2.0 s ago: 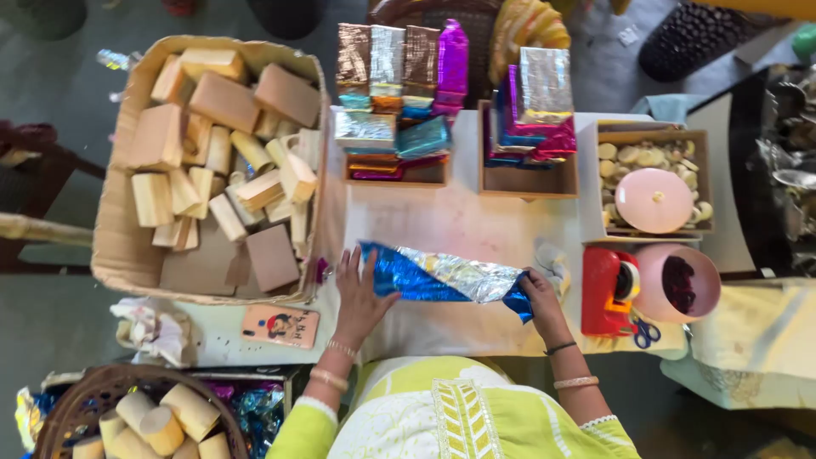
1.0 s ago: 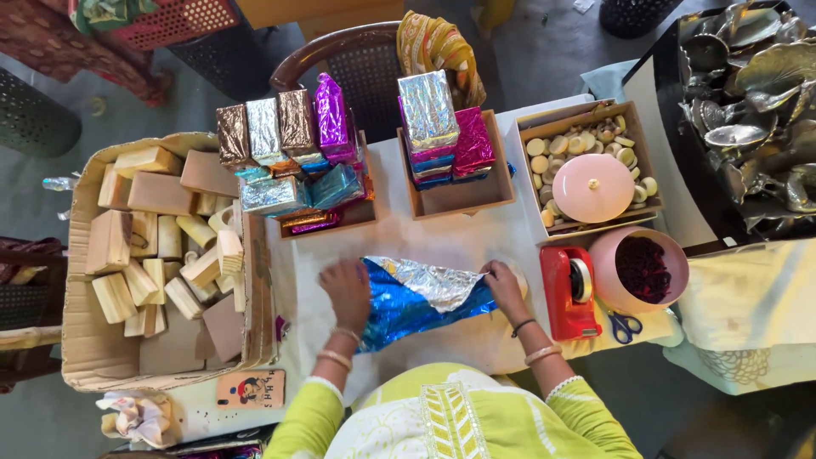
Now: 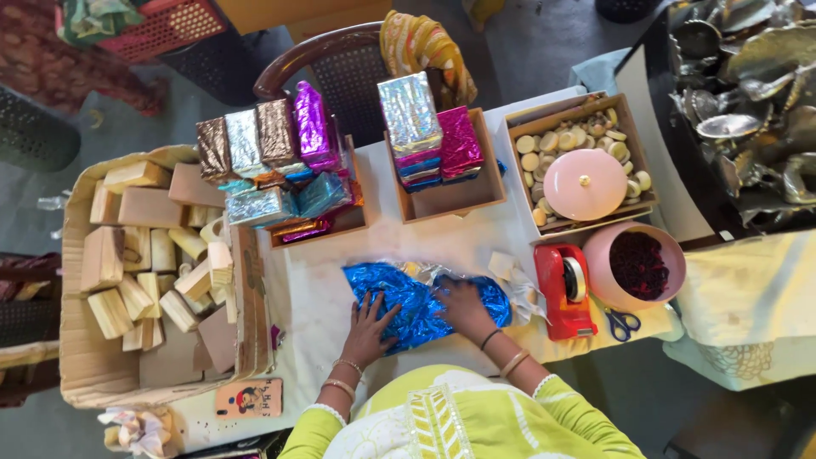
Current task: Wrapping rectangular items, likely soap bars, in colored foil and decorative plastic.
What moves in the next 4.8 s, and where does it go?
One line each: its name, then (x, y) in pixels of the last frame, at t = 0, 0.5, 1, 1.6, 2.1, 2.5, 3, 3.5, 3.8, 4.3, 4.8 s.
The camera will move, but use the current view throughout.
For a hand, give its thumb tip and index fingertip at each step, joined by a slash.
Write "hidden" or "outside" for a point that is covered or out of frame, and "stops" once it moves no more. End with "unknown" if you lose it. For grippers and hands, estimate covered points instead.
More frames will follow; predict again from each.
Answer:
blue foil sheet: (423, 303) (423, 298) (410, 306) (432, 310) (454, 306) (473, 308) stops
white wiping cloth: (516, 283) (516, 283) (510, 267) (454, 295) (498, 303) stops
left hand: (396, 341)/(400, 304) (400, 322)/(397, 310) (411, 330)/(421, 303) (424, 311)/(430, 286) (419, 247)/(428, 232) (446, 186)/(455, 167) (441, 179)/(457, 163) (440, 160)/(455, 140) stops
right hand: (436, 313)/(432, 288) (470, 306)/(466, 282) (513, 291)/(502, 272) (456, 322)/(445, 306) (510, 294)/(508, 280) (529, 326)/(529, 314) (549, 326)/(552, 315) (560, 333)/(563, 322) (584, 331)/(591, 320) (577, 325)/(576, 321) (564, 325)/(570, 324)

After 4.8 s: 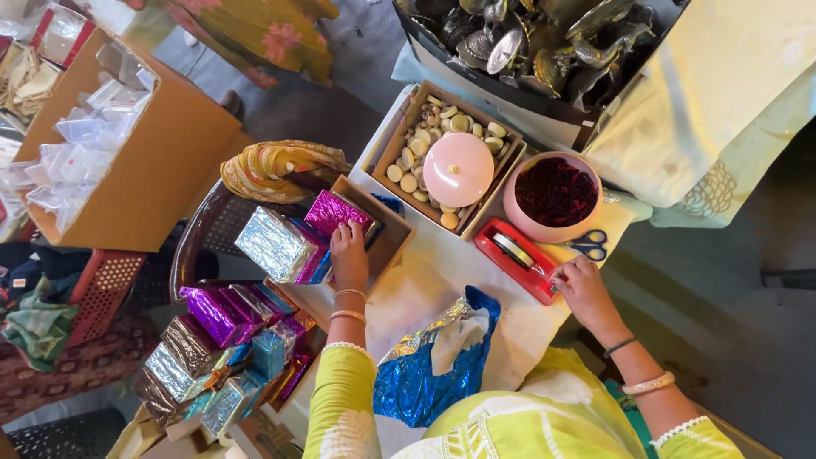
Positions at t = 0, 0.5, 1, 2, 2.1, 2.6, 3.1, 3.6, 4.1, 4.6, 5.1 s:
right hand: (552, 283)/(557, 278) (552, 286)/(561, 279) (574, 294)/(577, 290) (367, 249)/(366, 244) (368, 249)/(366, 242) (365, 242)/(364, 230) (370, 239)/(369, 227) (371, 239)/(369, 233) (370, 243)/(370, 239) (361, 238)/(368, 234) (361, 237)/(367, 232)

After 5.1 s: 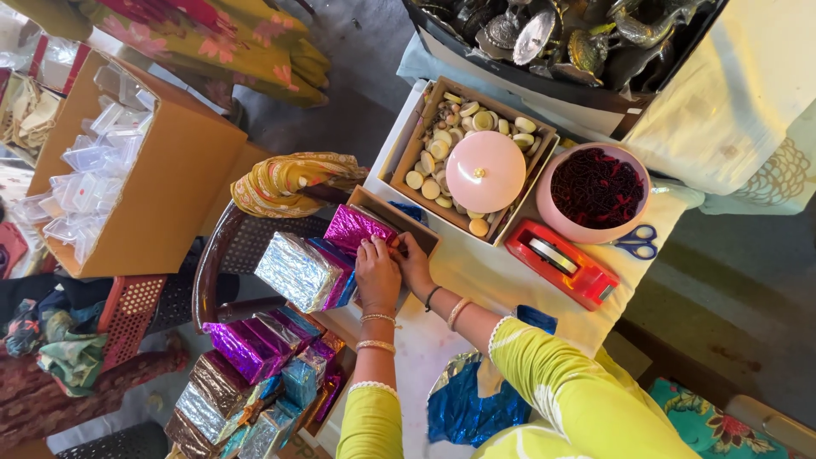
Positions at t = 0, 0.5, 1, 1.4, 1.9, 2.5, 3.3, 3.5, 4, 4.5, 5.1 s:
blue foil sheet: (478, 398) (478, 398) (478, 398) outside outside (422, 444) (430, 445) (451, 405) (456, 400) (460, 409) (468, 418)
white wiping cloth: (490, 377) (490, 377) (490, 377) (490, 377) (490, 377) (497, 296) (512, 311) (509, 306) (510, 306) (509, 308) (505, 323)
left hand: (389, 258)/(373, 236) (388, 258)/(372, 234) (432, 349)/(423, 332) outside outside outside/(429, 454) outside outside outside outside (432, 454)/(427, 436)
right hand: (390, 250)/(395, 245) (395, 238)/(395, 241) (468, 293)/(470, 301) (486, 406)/(469, 384) (436, 401)/(424, 388) (496, 351)/(476, 336) (515, 389)/(483, 362) (517, 383)/(486, 355) (521, 382)/(491, 354) (517, 384)/(488, 353) (518, 380)/(497, 376)

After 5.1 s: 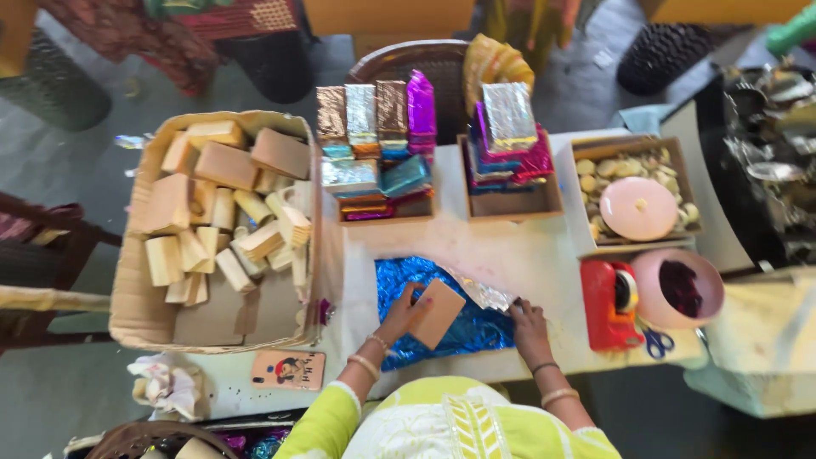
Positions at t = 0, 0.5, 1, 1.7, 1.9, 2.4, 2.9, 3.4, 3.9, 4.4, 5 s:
white wiping cloth: (507, 294) (510, 295) (434, 274) (464, 291) (469, 308) (464, 301) (463, 294) (462, 289) (467, 291) (473, 300) (482, 313)
hinged wooden box: (435, 314) (440, 297) (437, 305) (442, 300) (442, 301) (440, 302) (441, 306) (448, 310) (439, 299) (439, 308) (447, 303)
left hand: (431, 299)/(426, 290) (444, 332)/(419, 279) (442, 338)/(417, 287) (430, 329)/(422, 287) (426, 330)/(421, 287) (426, 329)/(422, 286) (421, 332)/(424, 290) (421, 334)/(432, 290) (413, 315)/(424, 308) (410, 311)/(426, 306) (410, 315)/(419, 296)
right hand: (517, 320)/(508, 306) (525, 312)/(526, 293) (456, 286)/(447, 268) (452, 327)/(450, 278) (452, 327)/(446, 277) (447, 328)/(446, 279) (447, 330)/(449, 279) (448, 333)/(448, 279) (457, 310)/(454, 286) (431, 299)/(429, 291) (493, 293)/(494, 289)

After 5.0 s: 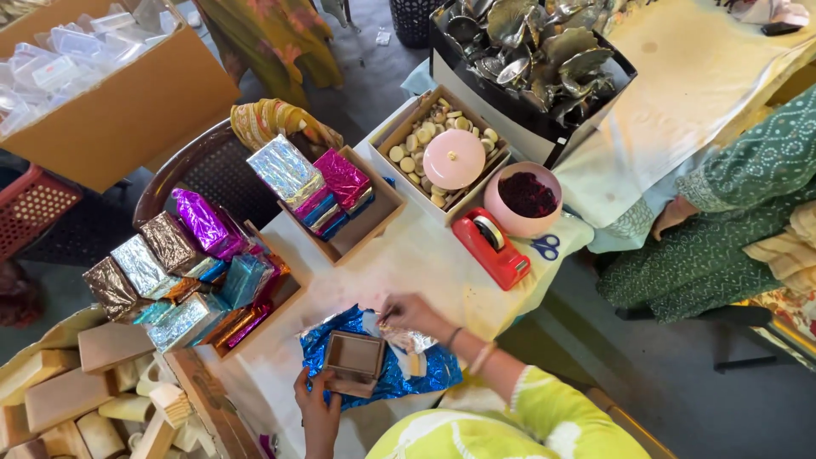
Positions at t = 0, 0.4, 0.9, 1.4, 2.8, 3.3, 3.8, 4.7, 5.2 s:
white wiping cloth: (398, 337) (397, 359) hidden hidden (321, 369) (311, 391) (367, 330) (393, 277) (393, 277)
hinged wooden box: (353, 362) (339, 374) (329, 378) (323, 368) (325, 370) (330, 363) (339, 358) (315, 354) (315, 354)
left hand: (335, 394)/(330, 373) (335, 392)/(296, 393) (312, 399)/(290, 382) (307, 393)/(294, 381) (310, 400)/(289, 380) (318, 399)/(302, 371) (323, 382)/(299, 362) (378, 298)/(385, 288) (409, 247)/(418, 240)
right hand: (386, 321)/(384, 316) (481, 213)/(487, 194) (369, 392)/(360, 383) (365, 408)/(361, 399) (345, 385)/(333, 383) (339, 384)/(329, 378) (399, 347)/(389, 340) (464, 184)/(458, 179) (458, 180)/(454, 180)

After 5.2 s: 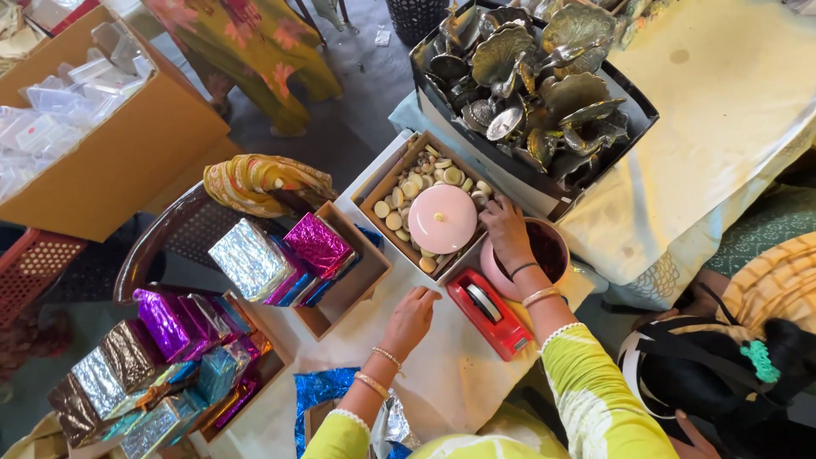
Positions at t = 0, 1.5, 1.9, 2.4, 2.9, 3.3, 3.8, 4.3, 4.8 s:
stick with yellow-pink cloth: hidden hidden hidden hidden (470, 251) (453, 271) (449, 284) (463, 298) (458, 354)
cardboard tray of wooden discs: (431, 207) (436, 191) (444, 189) (441, 191) (443, 191) (441, 195) (448, 199) stops
left hand: (429, 306)/(439, 298) (455, 273)/(455, 253) (477, 272)/(457, 250) (473, 270)/(458, 250) (469, 282)/(469, 277) (437, 331)/(440, 325) (440, 352)/(442, 347) (416, 337)/(417, 332) (439, 344)/(436, 333)
right hand: (488, 222)/(484, 221) (486, 209)/(483, 212) (483, 205)/(480, 208) (485, 207)/(482, 211) (488, 207)/(483, 210) (489, 218)/(487, 213) (446, 239)/(450, 239) (476, 244)/(479, 268) (465, 307)/(467, 332)

